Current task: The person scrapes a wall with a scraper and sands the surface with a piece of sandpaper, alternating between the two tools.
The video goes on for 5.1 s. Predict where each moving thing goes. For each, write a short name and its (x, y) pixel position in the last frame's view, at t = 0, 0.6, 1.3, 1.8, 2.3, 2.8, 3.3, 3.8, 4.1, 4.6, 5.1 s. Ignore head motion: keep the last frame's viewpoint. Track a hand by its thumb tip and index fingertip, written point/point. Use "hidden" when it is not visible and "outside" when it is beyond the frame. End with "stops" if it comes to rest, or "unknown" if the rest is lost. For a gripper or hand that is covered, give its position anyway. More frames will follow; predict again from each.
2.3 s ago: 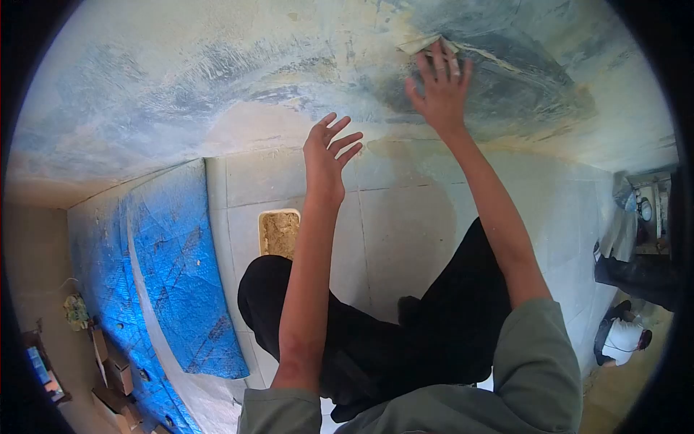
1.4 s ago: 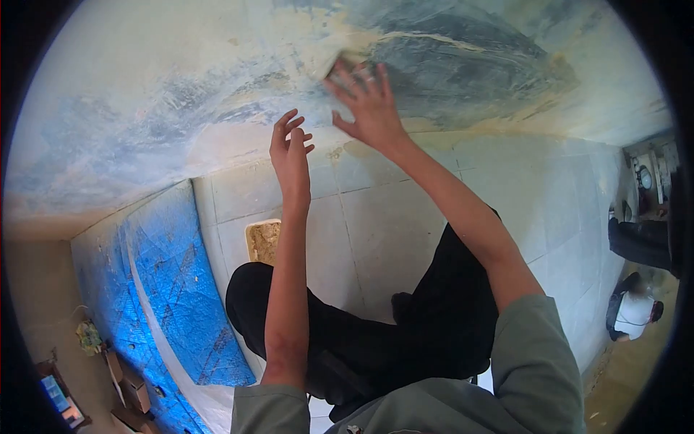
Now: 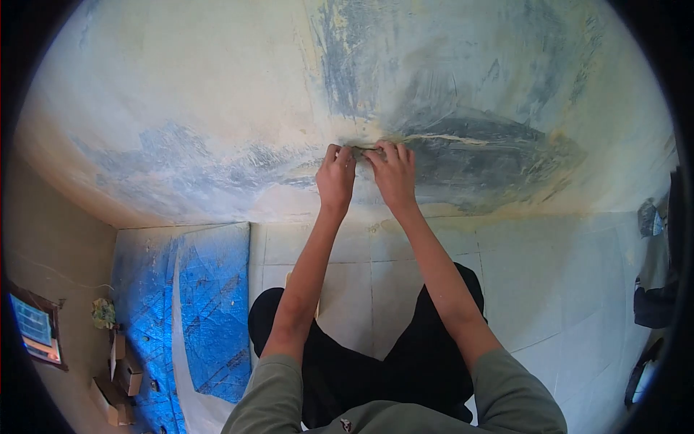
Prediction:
folded piece of sandpaper: (363, 150) (280, 57) (339, 73) (308, 3) outside outside outside (377, 5) outside outside outside
left hand: (348, 157)/(350, 149) (275, 66)/(278, 50) (334, 93)/(354, 79) (332, 38)/outside (346, 54)/(344, 5) (321, 11)/outside (338, 32)/outside (364, 51)/(381, 7) (364, 31)/outside (388, 33)/outside outside
right hand: (373, 161)/(369, 153) (359, 193)/(354, 179) (349, 211)/(348, 194) (368, 208)/(373, 189) (363, 212)/(368, 193) (360, 213)/(366, 193) (355, 216)/(361, 197) (361, 215)/(368, 195) (359, 217)/(366, 197) stops

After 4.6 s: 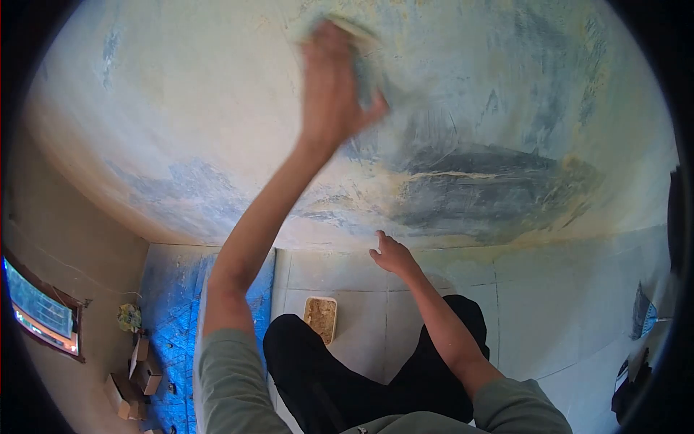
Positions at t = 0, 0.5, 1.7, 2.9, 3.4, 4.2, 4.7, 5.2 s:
folded piece of sandpaper: (347, 28) (257, 10) (380, 17) (441, 41) hidden hidden (475, 100) outside
left hand: (375, 82)/(343, 30) (330, 31)/(260, 6) (400, 68)/(375, 14) (442, 93)/(448, 36) (398, 29)/outside (412, 77)/(384, 32) (464, 135)/(470, 88) (451, 48)/outside

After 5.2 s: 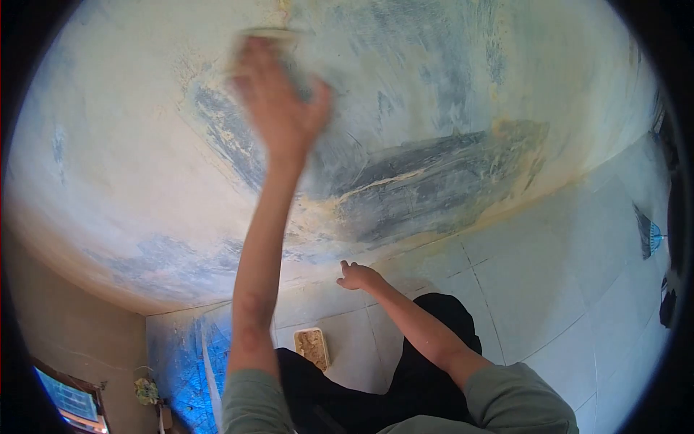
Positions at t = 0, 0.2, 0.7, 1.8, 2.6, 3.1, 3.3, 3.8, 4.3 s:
folded piece of sandpaper: (267, 38) (321, 38) (368, 31) (280, 217) (312, 270) stops
left hand: (314, 73)/(268, 39) (337, 89)/(315, 40) (382, 85)/(373, 29) (279, 218)/(278, 211) (308, 273)/(309, 265) stops
right hand: (336, 283)/(345, 265) (342, 281)/(348, 263) (341, 281)/(349, 262) (325, 256)/(325, 253) (317, 267)/(317, 254) (315, 268)/(316, 263) (319, 263)/(317, 262) (318, 266)/(318, 263) (317, 274)/(317, 260)

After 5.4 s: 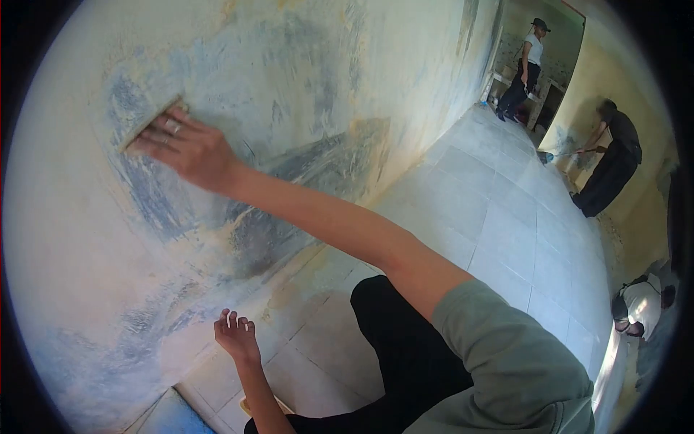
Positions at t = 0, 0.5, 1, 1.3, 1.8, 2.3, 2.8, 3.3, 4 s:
folded piece of sandpaper: (153, 124) (143, 132) (143, 172) (153, 196) (144, 180) (136, 162) (146, 194) (174, 158) (138, 223)
right hand: (152, 153)/(140, 143) (158, 142)/(140, 144) (168, 161)/(141, 156) (188, 201)/(155, 206) (170, 180)/(137, 150) (162, 218)/(132, 193) (177, 238)/(151, 212) (204, 225)/(167, 196) (183, 229)/(143, 236)

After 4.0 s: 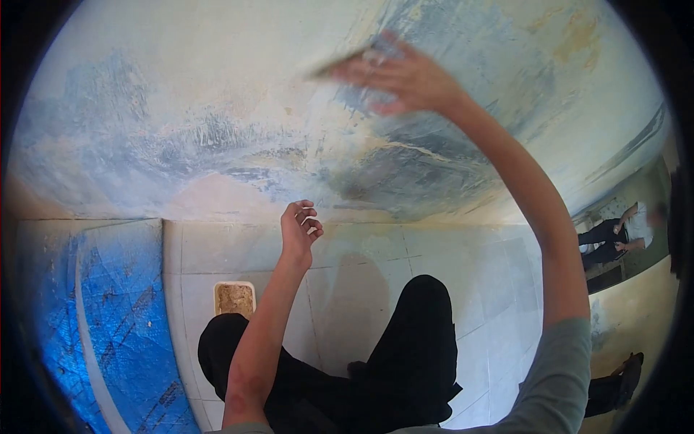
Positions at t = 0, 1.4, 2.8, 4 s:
folded piece of sandpaper: (342, 62) (438, 77) (345, 210) (334, 206)
left hand: (302, 206)/(310, 205) (298, 207)/(307, 207) (350, 204)/(346, 196) (339, 206)/(329, 195)
right hand: (370, 107)/(339, 75) (416, 119)/(420, 83) (348, 212)/(345, 198) (350, 216)/(346, 201)

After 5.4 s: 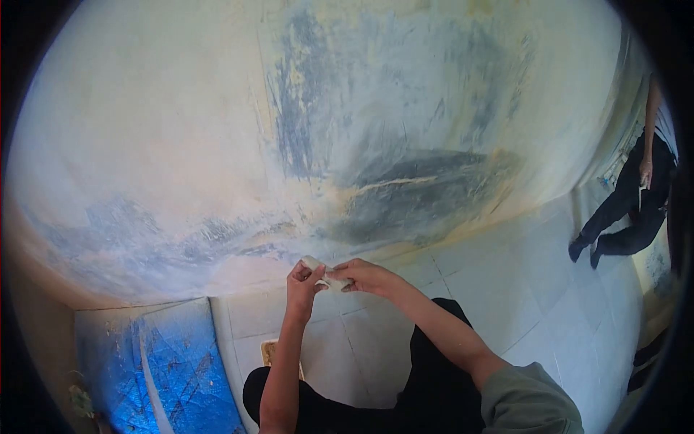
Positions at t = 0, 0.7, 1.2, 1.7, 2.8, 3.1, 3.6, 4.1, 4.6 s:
folded piece of sandpaper: (326, 275) (387, 78) (331, 51) (387, 5) (394, 5) (383, 4) (302, 185) (324, 202) (344, 216)
left hand: (321, 265)/(320, 265) (300, 257)/(314, 253) (295, 261)/(309, 257) (303, 254)/(317, 252) (314, 256)/(326, 254) (316, 256)/(328, 255) (310, 265)/(326, 264) (299, 274)/(314, 272) (309, 276)/(321, 274)
right hand: (328, 273)/(325, 275) (390, 99)/(401, 90) (332, 99)/(344, 57) (362, 65)/(389, 12) (384, 60)/(398, 3) (357, 68)/(378, 15) (314, 211)/(313, 176) unknown

